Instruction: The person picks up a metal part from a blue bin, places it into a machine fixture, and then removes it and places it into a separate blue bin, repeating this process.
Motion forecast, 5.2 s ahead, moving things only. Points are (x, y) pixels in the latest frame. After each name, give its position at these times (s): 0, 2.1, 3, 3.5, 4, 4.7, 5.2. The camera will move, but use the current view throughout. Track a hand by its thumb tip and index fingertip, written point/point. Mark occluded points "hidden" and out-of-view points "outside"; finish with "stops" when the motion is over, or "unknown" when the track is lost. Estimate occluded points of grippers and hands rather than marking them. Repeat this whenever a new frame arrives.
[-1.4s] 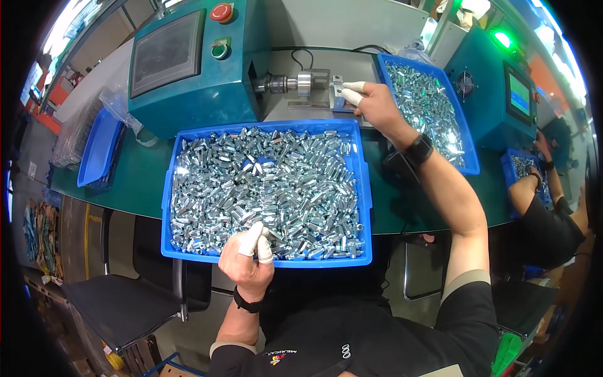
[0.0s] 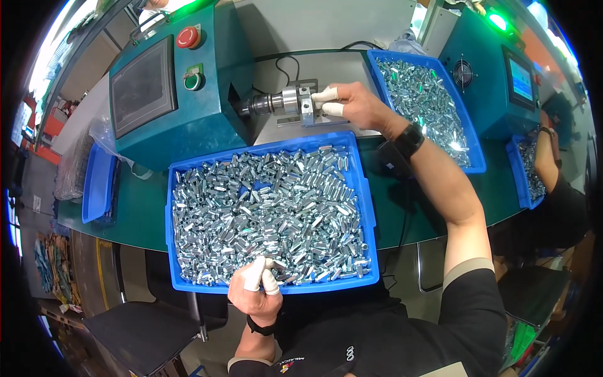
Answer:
sliding metal fixture block: (306, 107) (323, 105) (323, 105) (326, 106) (306, 108) (306, 107) (329, 106)
small silver metal part: hidden (349, 201) (327, 93) (321, 97) (300, 101) (300, 100) (321, 96)
right hand: (323, 109)/(311, 99) (361, 203)/(351, 192) (339, 97)/(336, 87) (334, 113)/(332, 103) (321, 122)/(309, 105) (322, 120)/(310, 105) (324, 87)/(330, 83)

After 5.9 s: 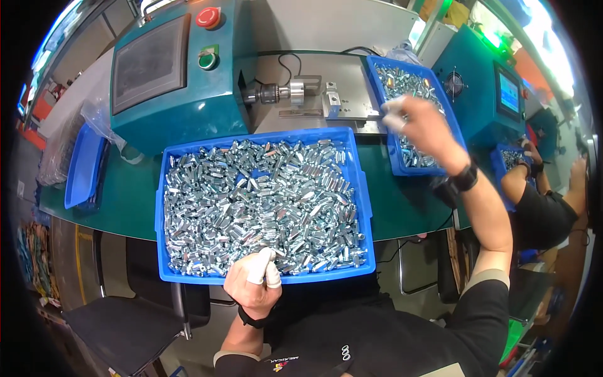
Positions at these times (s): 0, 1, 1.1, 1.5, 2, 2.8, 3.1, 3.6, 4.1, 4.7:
sliding metal fixture block: (332, 102) (332, 102) (332, 102) (333, 103) (319, 101) (310, 100) (312, 99) (333, 103) stops
small silver metal part: hidden (334, 86) (333, 88) (327, 93) (312, 92) (302, 96) (303, 94) (326, 86) (360, 78) hidden
right hand: (395, 115)/(397, 101) (343, 88)/(342, 82) (340, 90)/(339, 85) (345, 95)/(341, 86) (330, 107)/(323, 97) (322, 116)/(312, 101) (324, 112)/(314, 100) (322, 88)/(333, 88) (362, 88)/(366, 72) (326, 181)/(317, 174)

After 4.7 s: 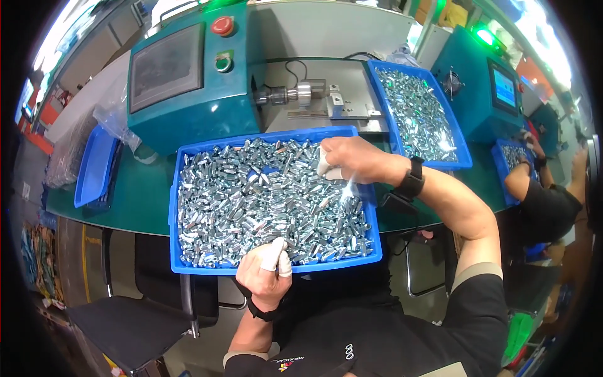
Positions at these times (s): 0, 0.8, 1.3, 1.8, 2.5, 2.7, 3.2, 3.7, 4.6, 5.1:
sliding metal fixture block: (335, 103) (335, 103) (331, 105) (314, 101) (312, 104) (313, 103) (332, 103) stops
small silver metal part: (321, 172) (332, 91) (327, 97) (308, 96) (304, 101) (306, 99) (326, 98) (328, 93) hidden hidden
small silver metal part: hidden hidden hidden hidden hidden hidden hidden hidden (317, 169) (333, 114)
left hand: (279, 248)/(278, 239) (284, 255)/(280, 246) (286, 256)/(282, 248) (279, 255)/(275, 244) (273, 257)/(270, 247) (275, 257)/(268, 245) (277, 251)/(273, 242) stops
right hand: (328, 178)/(320, 172) (339, 95)/(336, 89) (342, 104)/(339, 98) (327, 112)/(316, 99) (322, 118)/(313, 105) (323, 114)/(316, 105) (335, 92)/(334, 94) (330, 94)/(334, 79) (325, 171)/(323, 168) (334, 126)/(332, 121)

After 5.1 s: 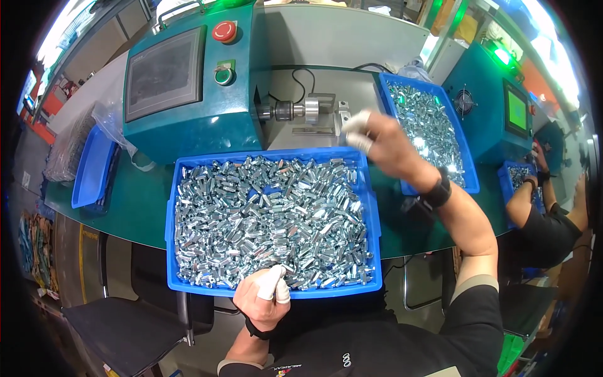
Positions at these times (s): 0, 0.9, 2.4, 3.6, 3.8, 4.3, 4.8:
sliding metal fixture block: (342, 122) (342, 122) (324, 119) (343, 121) stops
small silver metal part: (345, 133) (343, 108) (315, 112) (334, 113) (337, 104) (421, 108) hidden
right hand: (345, 146)/(344, 141) (351, 114)/(347, 106) (335, 133)/(325, 117) (347, 111)/(343, 114) (334, 105)/(343, 98) (413, 116)/(417, 103) (352, 184)/(341, 178)

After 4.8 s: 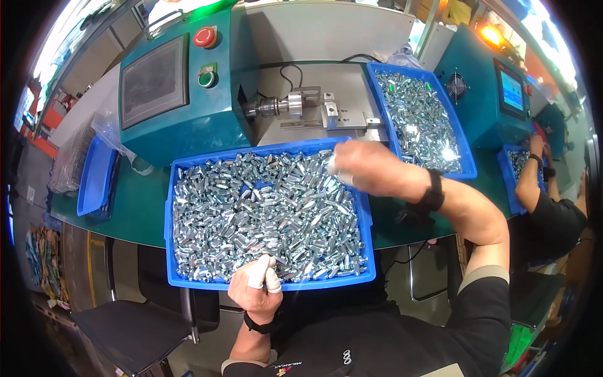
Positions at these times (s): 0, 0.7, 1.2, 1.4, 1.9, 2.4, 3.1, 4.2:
sliding metal fixture block: (330, 112) (330, 112) (330, 112) (330, 112) (312, 112) (308, 112) stops
small silver metal part: hidden (327, 99) (326, 102) (325, 103) (305, 104) (301, 104) stops
right hand: (341, 174)/(330, 169) (333, 100)/(331, 95) (334, 110)/(332, 101) (336, 110)/(335, 105) (323, 119)/(316, 109) (323, 120)/(312, 108) (321, 122)/(309, 107) (310, 119)/(307, 113)

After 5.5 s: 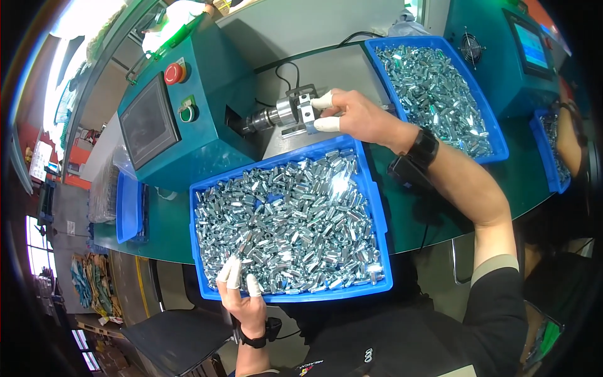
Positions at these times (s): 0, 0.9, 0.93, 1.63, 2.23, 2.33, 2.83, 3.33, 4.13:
sliding metal fixture block: (307, 113) (303, 116) (303, 116) (302, 115) (325, 110) stops
small silver metal part: (299, 107) (295, 109) (295, 109) (294, 109) (319, 101) (321, 98) (371, 70) hidden hidden
small silver metal part: hidden hidden hidden hidden hidden hidden hidden (340, 187) (324, 93)
right hand: (315, 128)/(311, 108) (311, 127)/(308, 112) (311, 127)/(308, 112) (310, 129)/(303, 111) (318, 104)/(322, 95) (319, 98)/(328, 85) (377, 80)/(381, 63) (353, 192)/(341, 186) (329, 96)/(329, 90)

